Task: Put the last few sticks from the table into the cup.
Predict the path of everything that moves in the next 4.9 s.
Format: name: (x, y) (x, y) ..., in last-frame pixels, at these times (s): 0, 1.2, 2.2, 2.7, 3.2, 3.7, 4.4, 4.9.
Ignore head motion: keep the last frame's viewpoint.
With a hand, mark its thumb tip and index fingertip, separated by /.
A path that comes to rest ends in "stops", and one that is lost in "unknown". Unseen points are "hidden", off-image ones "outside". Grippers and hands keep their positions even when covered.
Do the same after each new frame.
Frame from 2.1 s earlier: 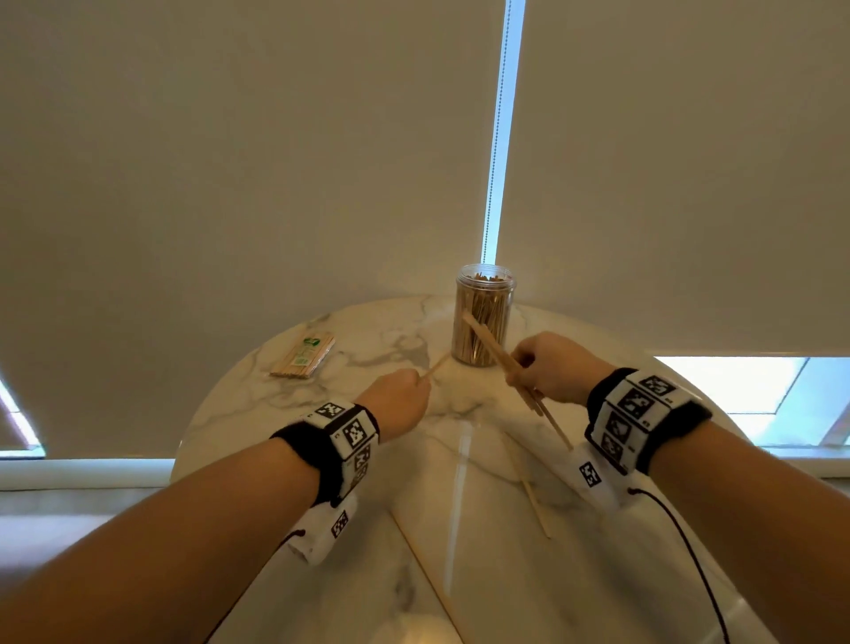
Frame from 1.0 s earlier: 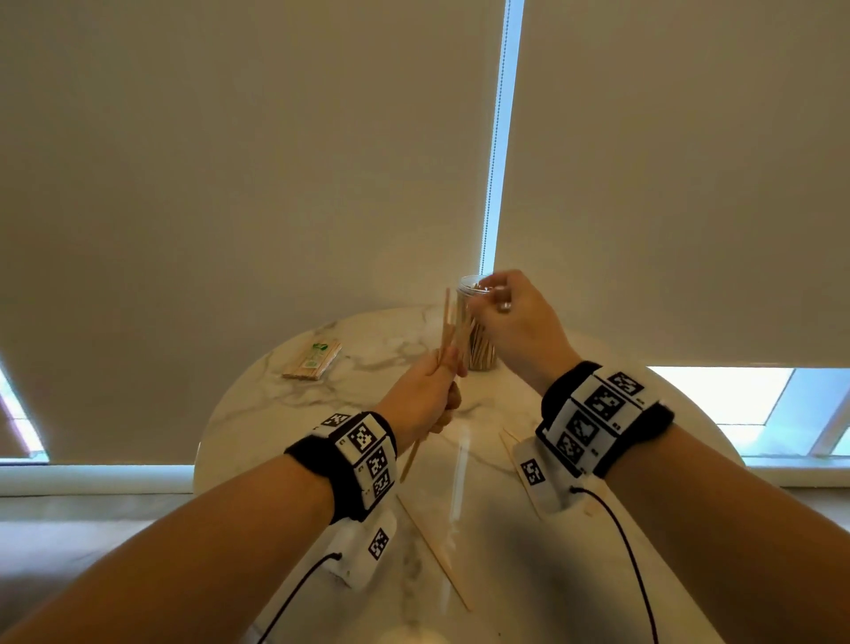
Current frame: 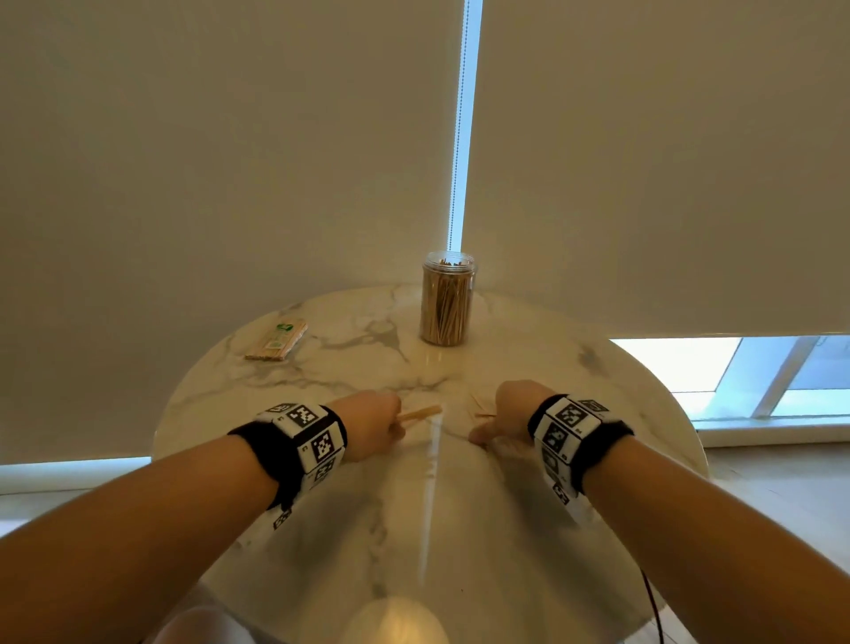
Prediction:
small bunch of wooden sticks: (402, 418) (391, 364) (395, 342) (387, 321) (411, 315) (435, 312) (436, 299) (437, 303)
pair of wooden sticks: (486, 414) (443, 381) hidden hidden hidden hidden hidden hidden
left hand: (399, 431)/(392, 429) (383, 299)/(389, 325) (383, 313)/(410, 310) (373, 303)/(395, 304) (369, 277)/(379, 285) (431, 281)/(417, 304) (425, 267)/(413, 289) (427, 277)/(436, 300)
right hand: (466, 434)/(512, 428) (472, 396)/(476, 398) (390, 323)/(390, 324) (390, 343)/(389, 331) (420, 329)/(437, 344) (430, 319)/(445, 333) (417, 300)/(444, 312) (439, 285)/(459, 314)

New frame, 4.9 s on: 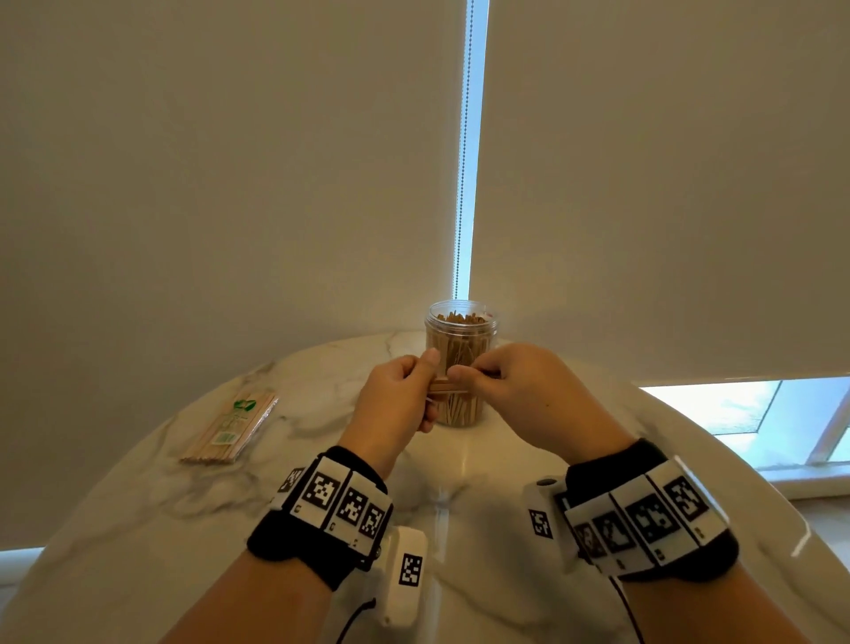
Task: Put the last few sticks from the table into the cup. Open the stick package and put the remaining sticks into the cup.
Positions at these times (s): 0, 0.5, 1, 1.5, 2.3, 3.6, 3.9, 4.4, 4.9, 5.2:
small bunch of wooden sticks: (449, 386) (521, 316) (460, 322) hidden hidden hidden hidden hidden hidden hidden
clear plastic stick package with green label: (231, 428) (231, 428) (231, 428) (231, 428) (231, 428) (364, 445) (404, 388) (397, 385) (387, 369) (377, 368)
left hand: (432, 346)/(446, 377) (513, 343)/(412, 286) (489, 352)/(431, 308) (487, 351)/(427, 308) (487, 353)/(430, 308) (340, 423)/(362, 423) (361, 335)/(310, 327) (417, 365)/(413, 362) (403, 342)/(404, 344) (380, 344)/(385, 343)
right hand: (452, 363)/(484, 406) (542, 298)/(539, 310) (446, 305)/(456, 307) (450, 316)/(449, 316) (434, 312)/(440, 320) (393, 420)/(383, 389) (451, 398)/(439, 409) (446, 387)/(446, 390) (434, 382)/(427, 363) (461, 385)/(452, 392)

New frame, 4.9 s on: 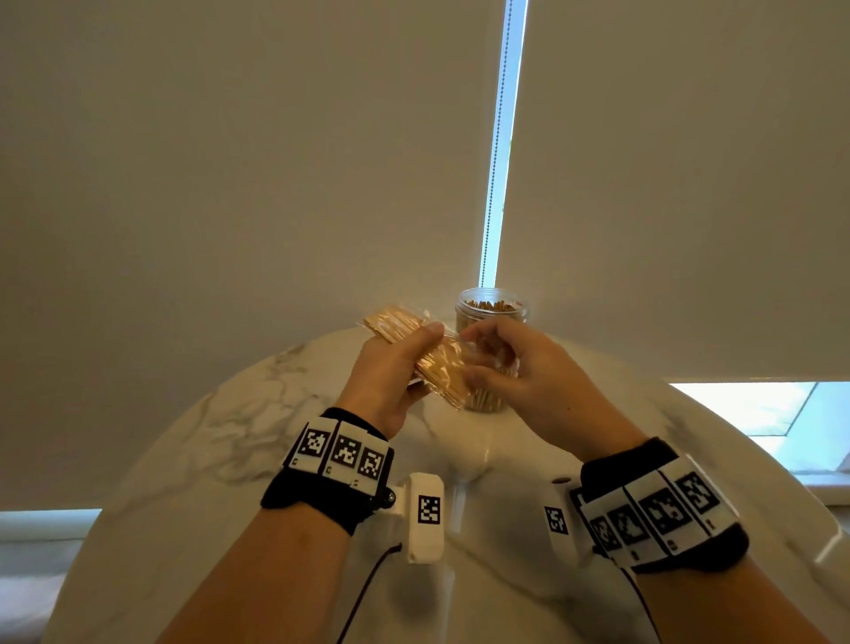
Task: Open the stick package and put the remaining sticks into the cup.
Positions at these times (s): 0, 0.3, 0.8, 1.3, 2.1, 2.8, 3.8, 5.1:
clear plastic stick package with green label: (421, 353) (411, 352) (385, 323) (449, 315) (457, 298) (468, 327) (409, 342) (442, 446)
thick bundle of wooden sticks: hidden hidden hidden (474, 356) (470, 351) (479, 366) (548, 365) (391, 422)
single wooden stick: hidden hidden hidden hidden hidden hidden (440, 361) (458, 457)
left hand: (440, 327)/(439, 330) (416, 328)/(421, 328) (382, 288)/(385, 284) (460, 274)/(454, 256) (394, 252)/(467, 262) (434, 274)/(458, 284) (352, 311)/(364, 311) (397, 379)/(398, 383)
right hand: (471, 366)/(465, 348) (498, 370)/(488, 376) (505, 349)/(479, 377) (481, 395)/(460, 394) (497, 387)/(481, 397) (507, 369)/(482, 396) (581, 357)/(572, 381) (459, 436)/(463, 440)

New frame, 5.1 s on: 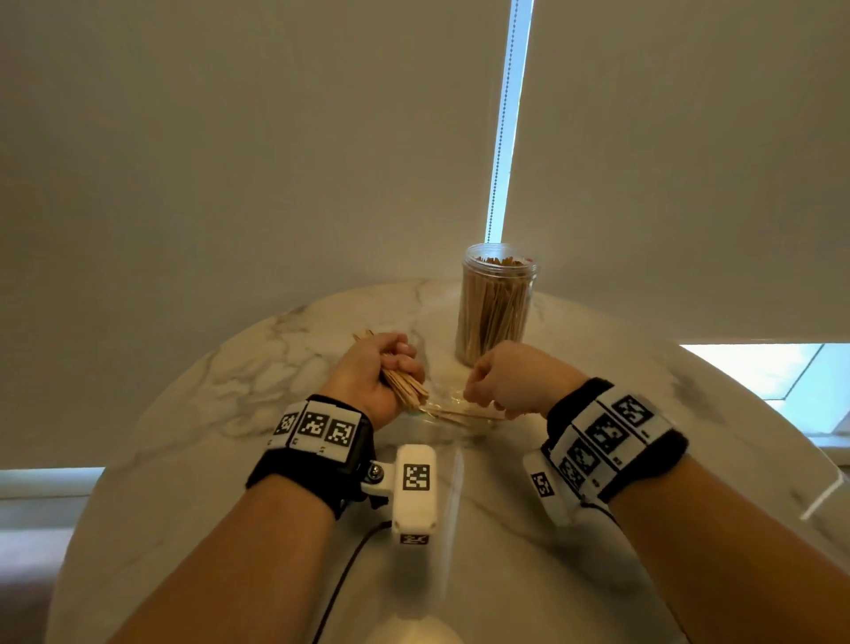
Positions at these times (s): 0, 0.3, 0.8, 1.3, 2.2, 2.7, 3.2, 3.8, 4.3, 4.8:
clear plastic stick package with green label: (449, 402) (431, 400) (407, 391) (342, 381) stops
thick bundle of wooden sticks: (396, 380) (393, 394) (372, 381) (426, 340) (465, 298) (488, 321) (493, 331) (507, 331) (515, 316) (530, 234)
single wooden stick: (465, 414) (447, 422) (524, 408) (450, 339) hidden hidden hidden hidden hidden hidden
left hand: (402, 337)/(403, 340) (396, 359)/(397, 361) (372, 341)/(376, 350) (425, 280)/(442, 305) (494, 260)/(508, 281) (459, 260)/(498, 274) (464, 247)/(503, 276) (510, 281)/(495, 317) (468, 261)/(490, 296) (545, 282)/(455, 246)
right hand: (465, 393)/(469, 397) (457, 418)/(467, 412) (523, 408)/(532, 415) (452, 336)/(457, 339) (469, 334)/(479, 349) (495, 340)/(511, 348) (492, 343)/(518, 345) (482, 357)/(507, 341) (500, 335)/(536, 350) (522, 202)/(537, 238)

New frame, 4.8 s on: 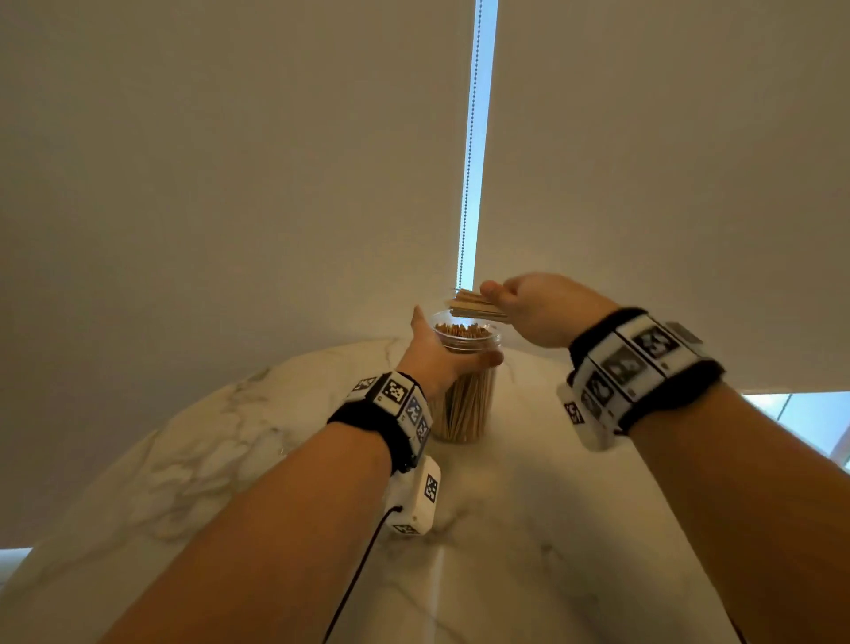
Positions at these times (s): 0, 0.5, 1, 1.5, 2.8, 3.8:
thick bundle of wooden sticks: (489, 307) (458, 319) (460, 336) (462, 353) (465, 354) (466, 359)
left hand: (506, 357)/(418, 314) (491, 363)/(435, 319) (498, 365)/(441, 320) (499, 367)/(440, 318) (489, 368)/(434, 321) (491, 369)/(434, 322)
right hand: (479, 278)/(498, 309) (452, 303)/(490, 297) (437, 325)/(469, 310) (431, 310)/(442, 312) (446, 319)/(441, 320) (449, 318)/(452, 331)

